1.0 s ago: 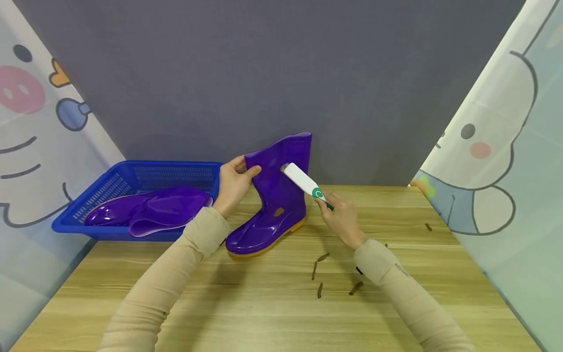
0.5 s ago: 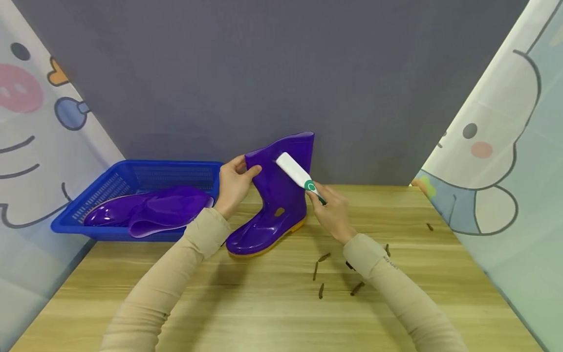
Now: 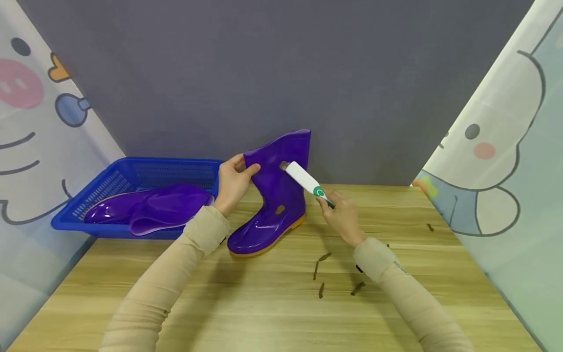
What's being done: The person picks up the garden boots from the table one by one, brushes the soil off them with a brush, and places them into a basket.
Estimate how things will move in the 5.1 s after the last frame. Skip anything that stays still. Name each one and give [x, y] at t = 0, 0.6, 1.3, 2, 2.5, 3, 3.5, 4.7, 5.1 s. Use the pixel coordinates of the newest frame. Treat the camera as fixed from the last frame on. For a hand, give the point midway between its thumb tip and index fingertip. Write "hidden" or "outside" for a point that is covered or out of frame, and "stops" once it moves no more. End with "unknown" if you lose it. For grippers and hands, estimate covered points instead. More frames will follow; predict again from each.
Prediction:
white and green brush: [309, 184] [302, 178] [305, 182] [313, 181] [311, 186] [315, 178] [315, 190] [298, 210] [302, 215]
right hand: [319, 196] [311, 191] [316, 195] [324, 194] [322, 199] [325, 191] [326, 203] [310, 223] [315, 227]

